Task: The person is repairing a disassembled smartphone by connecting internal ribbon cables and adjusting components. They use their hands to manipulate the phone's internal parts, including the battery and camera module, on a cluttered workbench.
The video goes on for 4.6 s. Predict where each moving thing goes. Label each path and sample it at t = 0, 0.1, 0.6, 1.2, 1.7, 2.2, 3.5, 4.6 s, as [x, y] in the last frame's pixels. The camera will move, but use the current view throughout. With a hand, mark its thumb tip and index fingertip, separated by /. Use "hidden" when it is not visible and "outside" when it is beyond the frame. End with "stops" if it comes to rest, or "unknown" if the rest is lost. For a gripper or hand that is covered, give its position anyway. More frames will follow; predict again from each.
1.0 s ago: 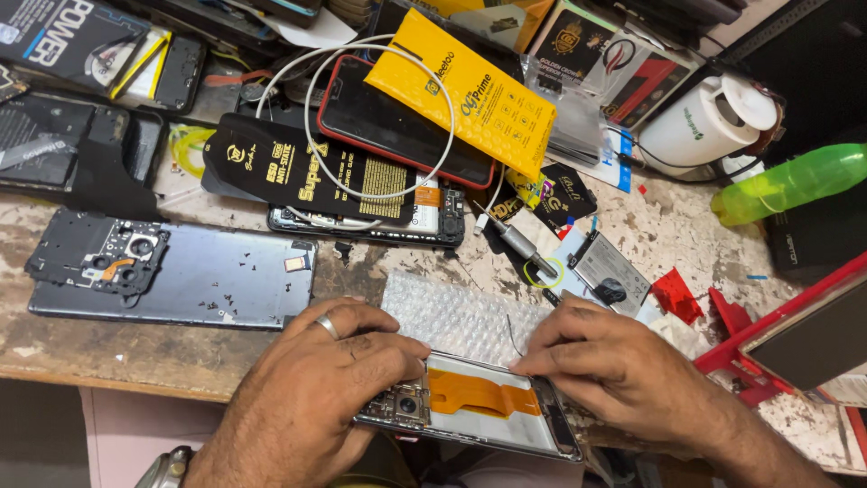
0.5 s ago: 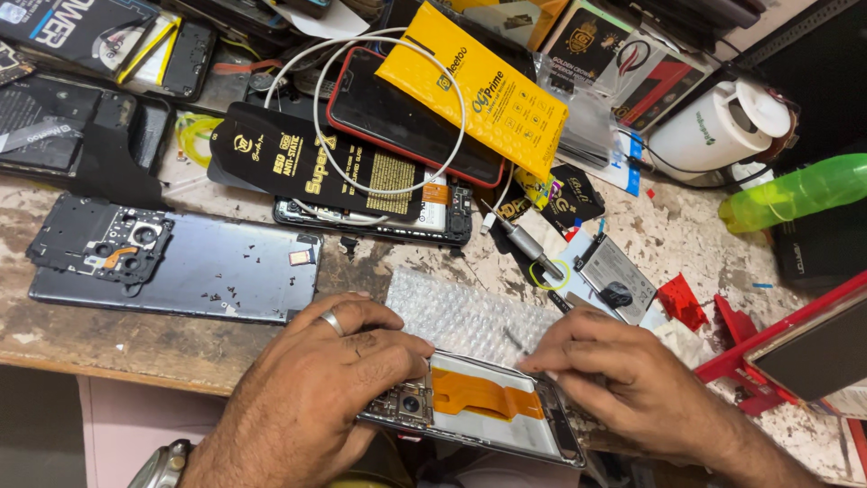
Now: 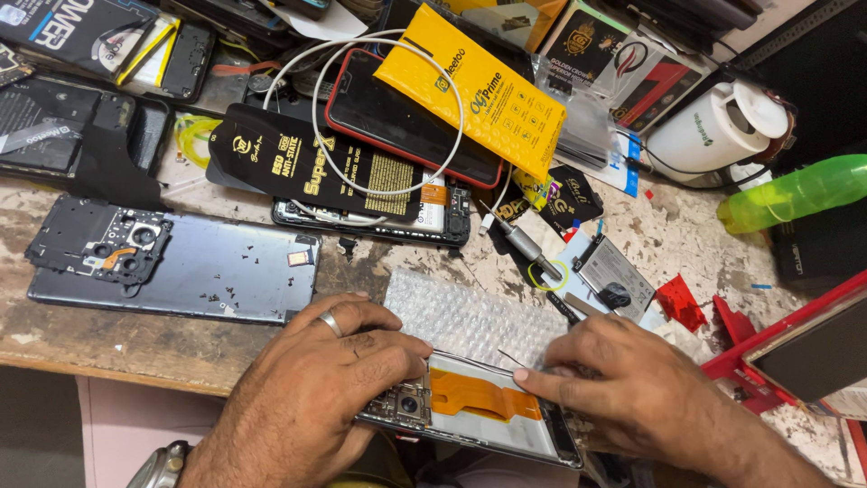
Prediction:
thin black antenna cable: [512, 359] [500, 365] [491, 364] [480, 354] [460, 348] [448, 342] [443, 338] [461, 348]
left hand: [360, 407]/[414, 368] [355, 408]/[412, 367] [359, 401]/[409, 368] [374, 399]/[408, 372] [385, 397]/[406, 368] [384, 397]/[404, 370] [387, 402]/[398, 375] [377, 397]/[404, 366]
right hand: [565, 430]/[512, 377] [570, 415]/[523, 373] [558, 404]/[522, 370] [540, 402]/[483, 366] [522, 395]/[458, 360] [494, 375]/[439, 354] [490, 371]/[446, 352] [501, 355]/[487, 339]

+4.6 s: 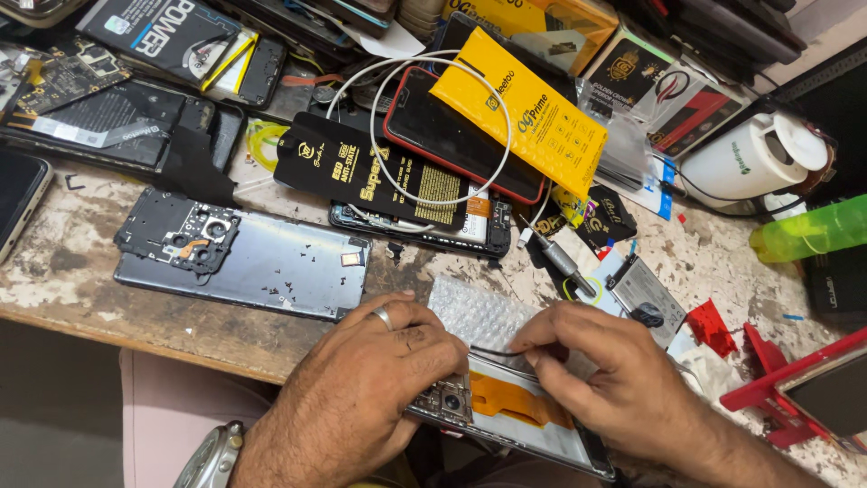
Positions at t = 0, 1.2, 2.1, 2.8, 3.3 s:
thin black antenna cable: [499, 352] [485, 364] hidden hidden hidden
left hand: [421, 392]/[451, 364] [410, 404]/[467, 358] [418, 404]/[464, 345] stops
right hand: [538, 362]/[525, 345] [540, 402]/[490, 360] [523, 376]/[484, 351] [523, 380]/[482, 354] [530, 375]/[485, 357]

